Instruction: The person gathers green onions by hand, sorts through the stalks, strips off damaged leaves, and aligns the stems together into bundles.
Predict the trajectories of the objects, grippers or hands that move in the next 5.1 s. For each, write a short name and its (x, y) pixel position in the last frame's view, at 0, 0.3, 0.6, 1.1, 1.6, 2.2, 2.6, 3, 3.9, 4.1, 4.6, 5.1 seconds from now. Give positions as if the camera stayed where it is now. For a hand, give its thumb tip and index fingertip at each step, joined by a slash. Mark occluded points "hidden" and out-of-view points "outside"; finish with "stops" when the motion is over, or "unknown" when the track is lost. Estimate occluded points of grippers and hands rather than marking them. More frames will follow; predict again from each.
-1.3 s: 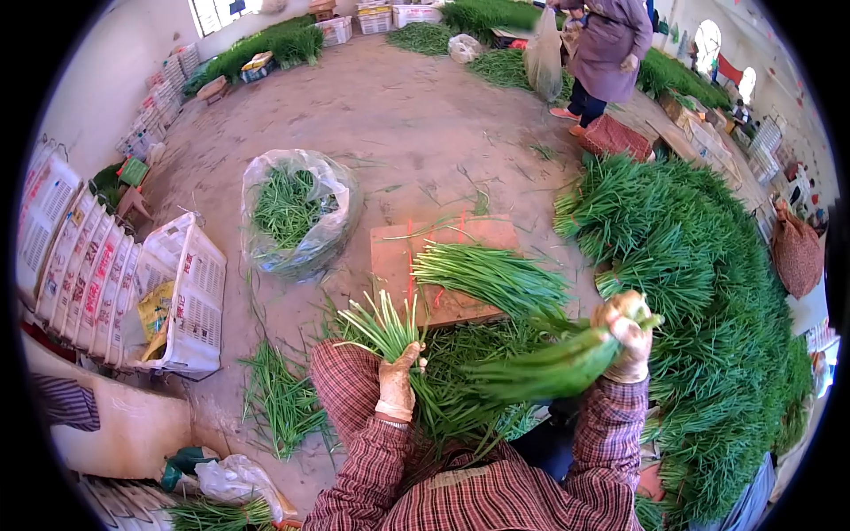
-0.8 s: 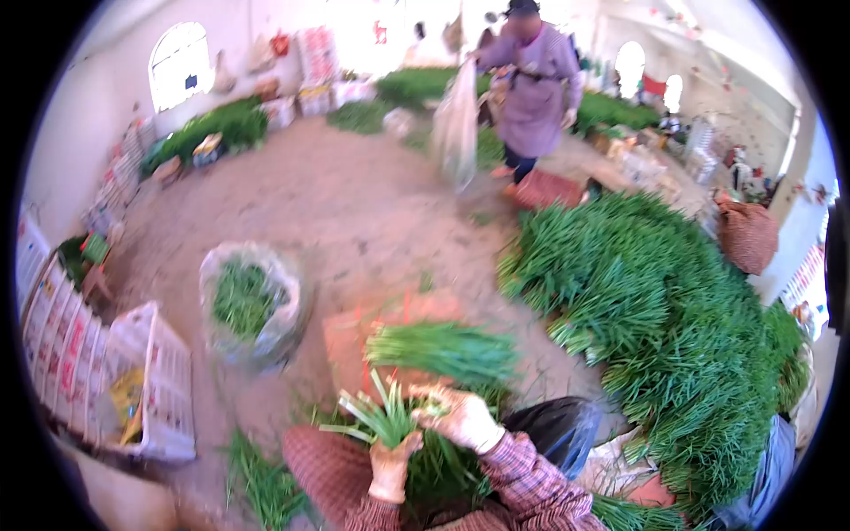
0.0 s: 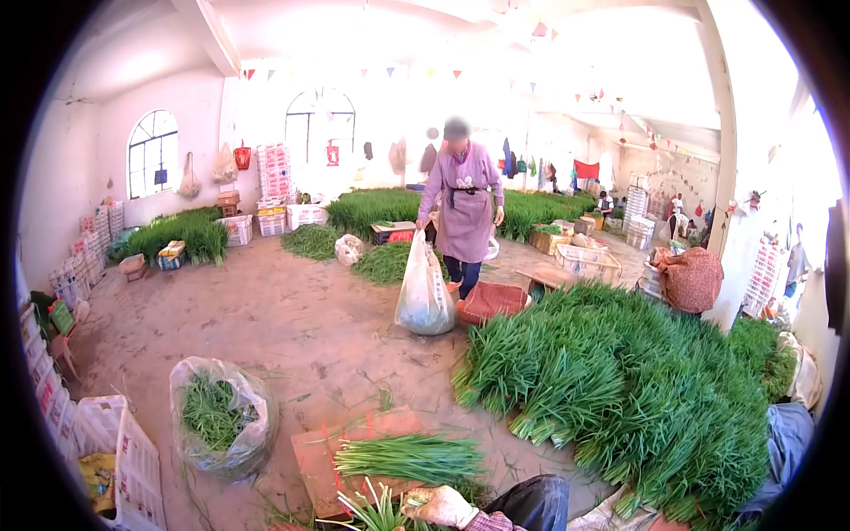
bunch of green onions with fanned white stems: (380, 515) (372, 511) (361, 506) (344, 497) (369, 495) (380, 503) (383, 506) (388, 506) (357, 495) (368, 500) stops
thick leafy bunch of green onions: (422, 515) (426, 516) (430, 517) (435, 518) (437, 511) (443, 514) (440, 515) (441, 517) (466, 512) (441, 519) (428, 518) (428, 528)

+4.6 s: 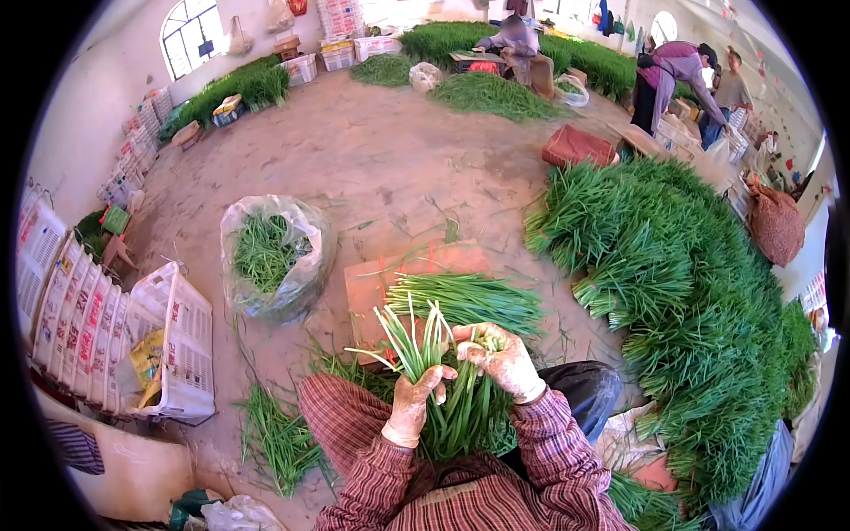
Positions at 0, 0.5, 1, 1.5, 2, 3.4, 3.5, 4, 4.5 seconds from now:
thick leafy bunch of green onions: (474, 396) (471, 408) (482, 391) (483, 392) (482, 396) (481, 405) (477, 407) (493, 382) (472, 394)
left hand: (436, 369)/(445, 354) (433, 365)/(442, 362) (454, 385)/(457, 387) (448, 387)/(446, 356) (452, 383)/(452, 367) (453, 384)/(446, 360) (449, 383)/(447, 359) (429, 368)/(440, 363) (453, 383)/(451, 372)
right hand: (465, 347)/(460, 335) (452, 382)/(450, 372) (460, 353)/(455, 330) (469, 339)/(466, 338) (471, 348)/(469, 342) (456, 373)/(453, 365) (455, 375)/(456, 368) (514, 336)/(514, 328) (448, 355)/(450, 344)

